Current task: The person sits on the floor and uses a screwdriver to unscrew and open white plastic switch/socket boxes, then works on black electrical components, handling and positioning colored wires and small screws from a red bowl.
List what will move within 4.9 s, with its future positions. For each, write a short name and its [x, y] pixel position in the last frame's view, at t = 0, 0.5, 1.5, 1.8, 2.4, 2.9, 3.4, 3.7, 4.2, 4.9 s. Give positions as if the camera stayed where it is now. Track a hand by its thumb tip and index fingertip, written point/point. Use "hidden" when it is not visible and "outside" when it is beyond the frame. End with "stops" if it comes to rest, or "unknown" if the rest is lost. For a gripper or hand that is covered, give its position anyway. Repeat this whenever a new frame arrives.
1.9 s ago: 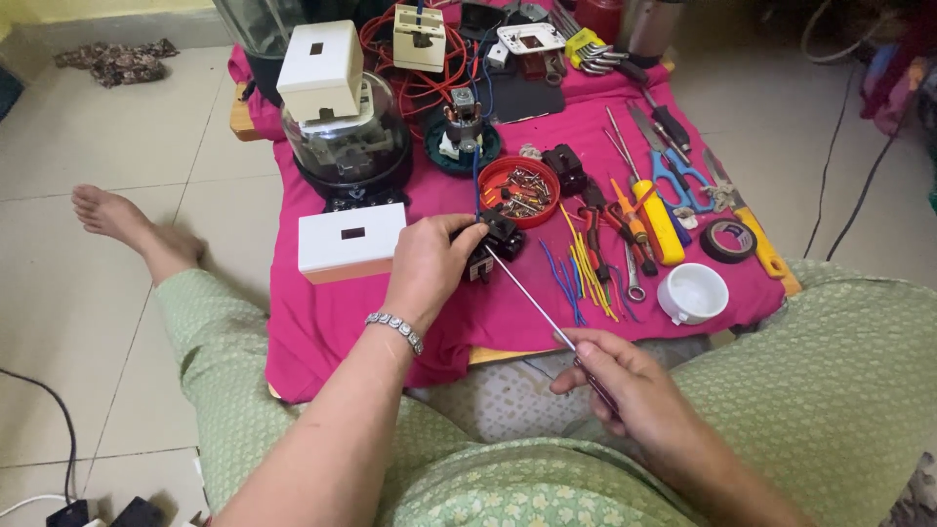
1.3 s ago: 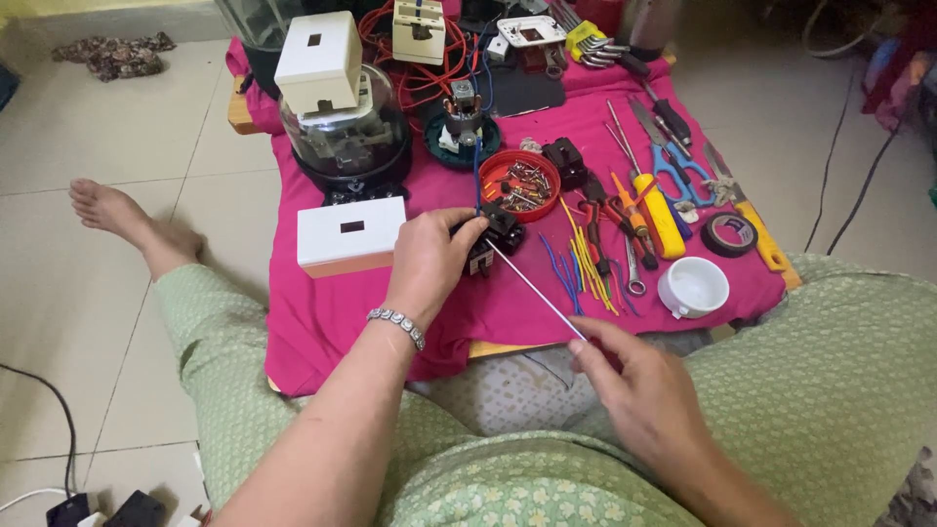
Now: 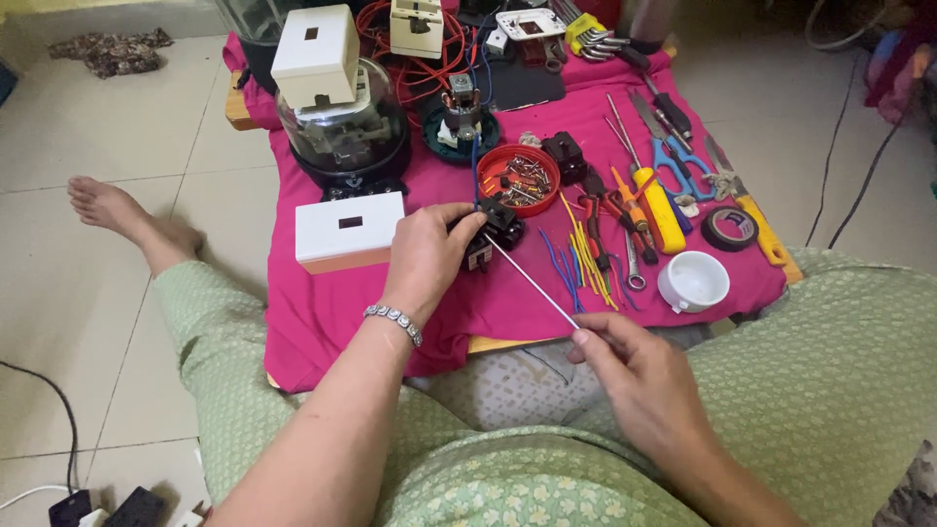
right hand: [582, 341]/[570, 329] [573, 349]/[568, 332] [597, 335]/[576, 356] [575, 352]/[577, 337] [586, 351]/[577, 340] [599, 337]/[577, 350] [582, 345]/[570, 328] [601, 330]/[564, 335] [585, 344]/[567, 323] [571, 352]/[553, 321]

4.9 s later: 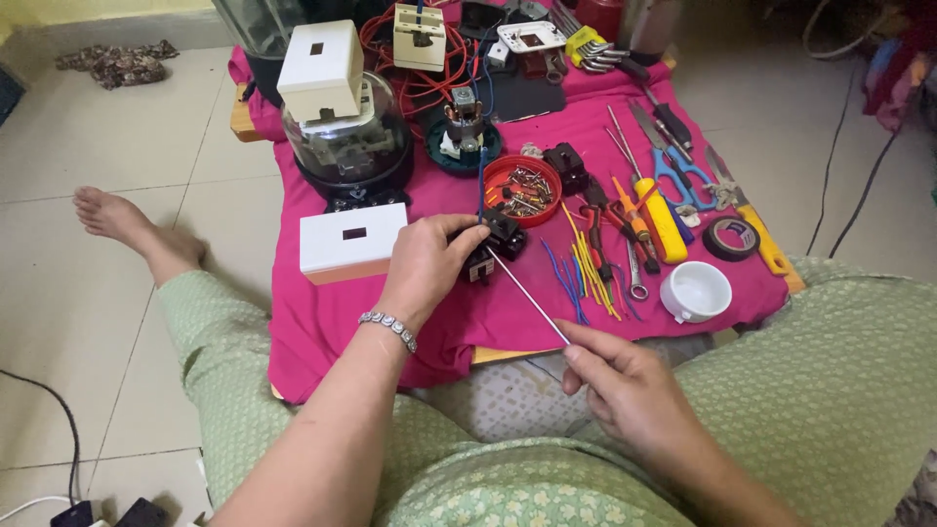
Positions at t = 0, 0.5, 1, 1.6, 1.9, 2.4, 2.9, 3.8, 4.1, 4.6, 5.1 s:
long screwdriver with red handle: [559, 334] [560, 334] [631, 248] [579, 269] [557, 323] [560, 324] [557, 332] [553, 334] [557, 341] [567, 334] [566, 333]
left hand: [479, 234]/[473, 224] [478, 233]/[471, 223] [474, 239]/[473, 226] [489, 261]/[462, 223] [480, 260]/[459, 223] [484, 267]/[464, 225] [486, 269]/[470, 226] [497, 270]/[478, 223] [498, 271]/[479, 224] [492, 259]/[470, 220] [490, 264]/[476, 223]
right hand: [572, 356]/[554, 326] [586, 343]/[559, 331] [641, 275]/[638, 249] [602, 299]/[590, 280] [578, 344]/[560, 326] [581, 327]/[554, 326] [563, 364]/[557, 333] [572, 353]/[558, 342] [557, 370]/[559, 338] [570, 333]/[561, 330] [569, 329]/[556, 331]

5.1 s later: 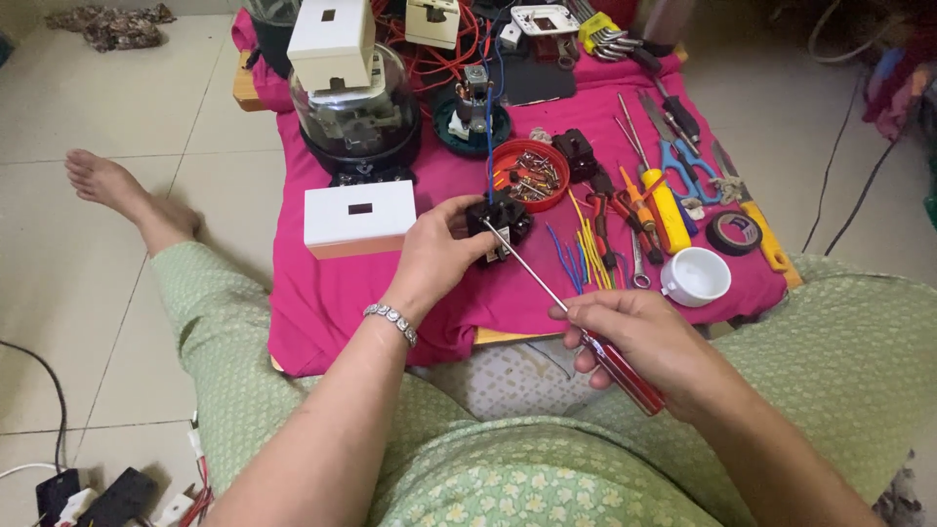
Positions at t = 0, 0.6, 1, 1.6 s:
long screwdriver with red handle: [571, 316] [575, 323] [577, 328] [620, 278]
right hand: [575, 312]/[561, 313] [575, 327]/[570, 319] [568, 313]/[559, 326] [594, 282]/[588, 283]

